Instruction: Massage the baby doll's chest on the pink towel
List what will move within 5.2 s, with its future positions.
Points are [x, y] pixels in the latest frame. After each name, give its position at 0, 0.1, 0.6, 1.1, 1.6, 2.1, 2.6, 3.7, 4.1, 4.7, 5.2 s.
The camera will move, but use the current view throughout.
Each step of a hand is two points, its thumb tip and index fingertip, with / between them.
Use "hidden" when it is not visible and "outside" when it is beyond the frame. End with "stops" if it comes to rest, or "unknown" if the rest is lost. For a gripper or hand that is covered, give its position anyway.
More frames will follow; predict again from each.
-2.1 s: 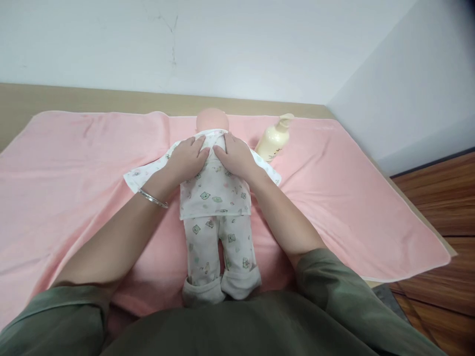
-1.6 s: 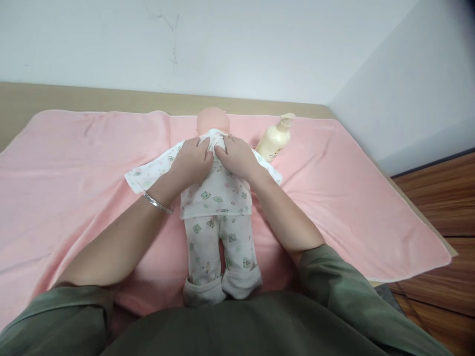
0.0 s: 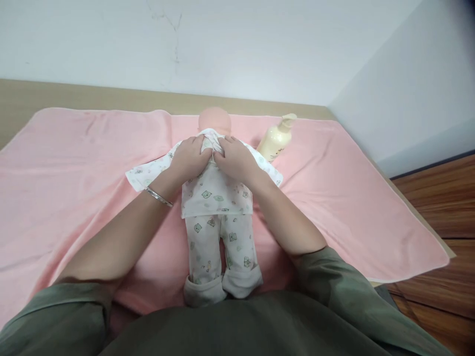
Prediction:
left hand: [207, 150]/[208, 146] [207, 149]/[207, 145] [208, 155]/[212, 160] [208, 148]/[210, 150] [207, 147]/[208, 155] [205, 145]/[208, 145] [205, 146]/[206, 136] [204, 146]/[208, 143] [205, 146]/[207, 138] [205, 146]/[205, 139] [203, 147]/[205, 135]
right hand: [217, 151]/[216, 151] [217, 150]/[216, 148] [218, 147]/[221, 142] [216, 145]/[221, 140] [216, 150]/[220, 151] [217, 147]/[220, 146] [217, 145]/[220, 143] [217, 154]/[208, 135] [220, 151]/[211, 131] [222, 153]/[215, 140] [222, 148]/[223, 135]

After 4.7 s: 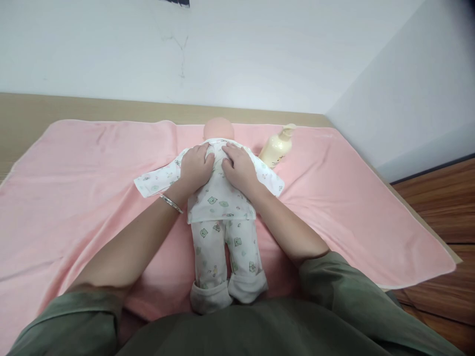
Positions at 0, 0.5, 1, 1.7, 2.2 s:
left hand: [210, 154]/[210, 147] [208, 155]/[210, 144] [221, 163]/[229, 153] [258, 118]/[272, 122] [259, 128]/[272, 124]
right hand: [226, 160]/[220, 148] [226, 156]/[226, 144] [226, 153]/[228, 145] [286, 118]/[284, 105] [278, 122]/[269, 130]

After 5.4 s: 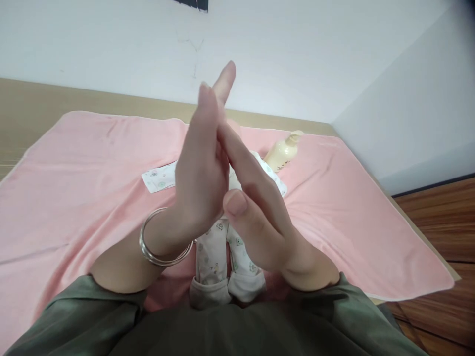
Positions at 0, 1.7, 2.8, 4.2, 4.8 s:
right hand: [219, 200]/[185, 121] [216, 201]/[185, 108] [208, 166]/[189, 134] [221, 164]/[222, 148] [229, 153]/[232, 142]

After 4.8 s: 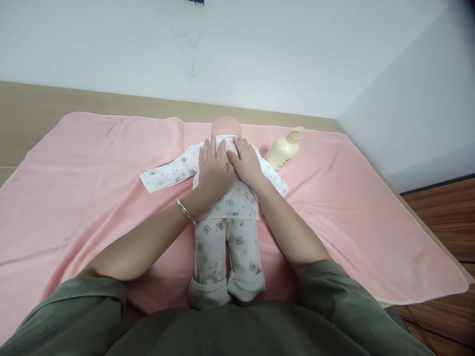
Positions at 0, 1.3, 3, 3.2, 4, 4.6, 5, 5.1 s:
right hand: [228, 151]/[231, 140] [226, 162]/[230, 150] [225, 154]/[231, 140] [226, 155]/[231, 140] [231, 153]/[228, 154] [228, 157]/[223, 157] [226, 156]/[227, 142] [226, 156]/[227, 141]

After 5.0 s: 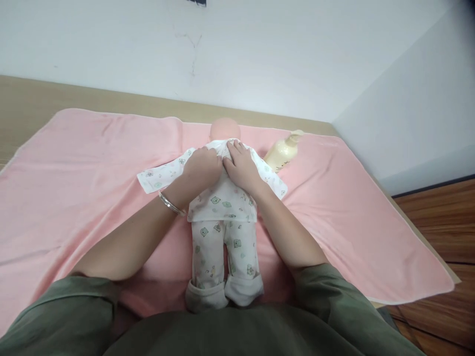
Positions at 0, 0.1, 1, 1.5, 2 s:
left hand: [215, 160]/[216, 169] [213, 163]/[214, 172] [220, 159]/[222, 160] [217, 149]/[220, 145] unknown

